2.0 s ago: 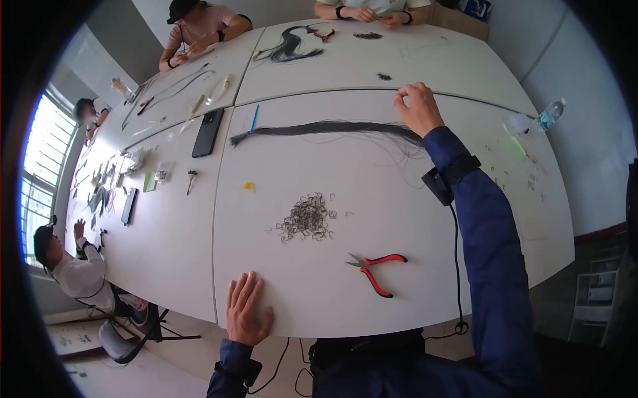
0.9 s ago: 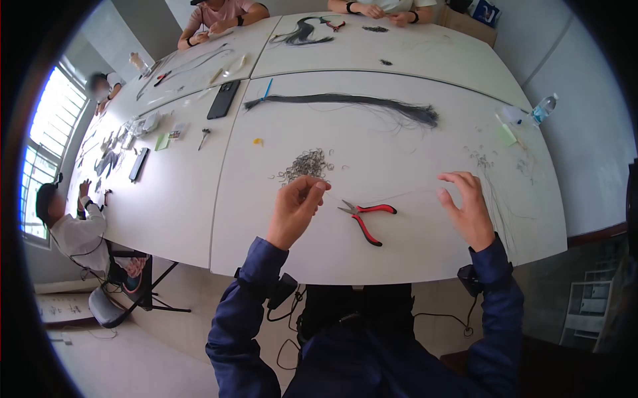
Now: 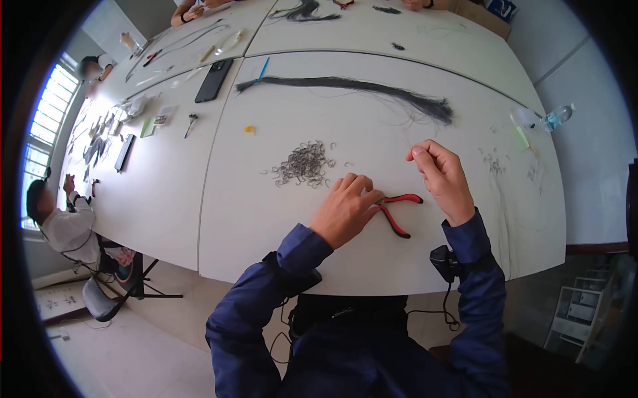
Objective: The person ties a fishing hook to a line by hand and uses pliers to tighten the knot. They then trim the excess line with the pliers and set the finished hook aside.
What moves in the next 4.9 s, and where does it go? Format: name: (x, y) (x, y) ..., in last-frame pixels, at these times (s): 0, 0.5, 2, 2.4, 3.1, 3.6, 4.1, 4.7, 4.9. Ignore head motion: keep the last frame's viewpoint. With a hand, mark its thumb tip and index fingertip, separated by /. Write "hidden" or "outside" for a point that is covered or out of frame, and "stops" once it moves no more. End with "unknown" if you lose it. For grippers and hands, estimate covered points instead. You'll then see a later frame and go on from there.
red-handled pliers: (390, 206) (404, 175) stops
thin dark fishing line strand: (410, 162) (375, 177) (366, 140) (344, 149) (368, 126) (375, 125) (377, 122) (383, 109) (382, 112)
small metal fishing hook: hidden hidden hidden (326, 161) (367, 124) hidden hidden (381, 121) (380, 115)
left hand: (375, 208)/(383, 193) (364, 171)/(367, 175) (316, 171)/(319, 166) (320, 164)/(321, 160) (363, 122)/(362, 121) (369, 118)/(367, 119) (374, 117)/(372, 117) (376, 119)/(375, 123) (373, 115)/(375, 117)
right hand: (415, 152)/(409, 164) (384, 185)/(384, 189) (370, 137)/(368, 144) (350, 148)/(349, 154) (373, 125)/(372, 130) (378, 126)/(377, 129) (384, 125)/(384, 126) (390, 116)/(388, 120) (389, 116)/(386, 122)

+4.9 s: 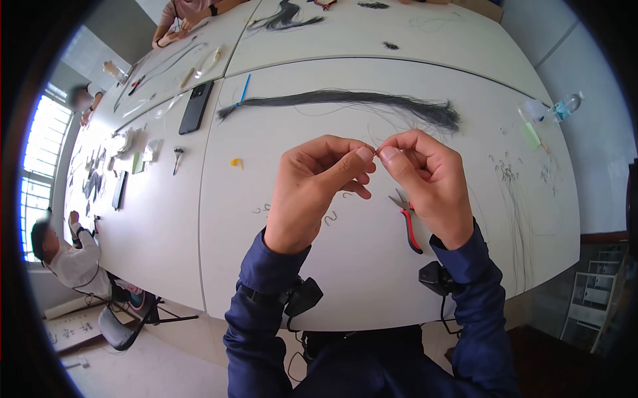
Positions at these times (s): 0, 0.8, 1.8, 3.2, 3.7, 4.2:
thin dark fishing line strand: (377, 146) (380, 146) (374, 160) (379, 200) (371, 184) (370, 186)
small metal fishing hook: (375, 152) (378, 149) hidden (375, 203) (361, 186) (363, 188)
left hand: (365, 154)/(369, 154) (365, 151)/(374, 152) (374, 161)/(371, 167) (366, 202)/(364, 196) (353, 188)/(350, 184) (355, 194)/(350, 187)
right hand: (386, 151)/(384, 157) (380, 159)/(378, 162) (381, 161)/(381, 153) (400, 185)/(389, 187) (391, 170)/(388, 138) (378, 175)/(379, 153)

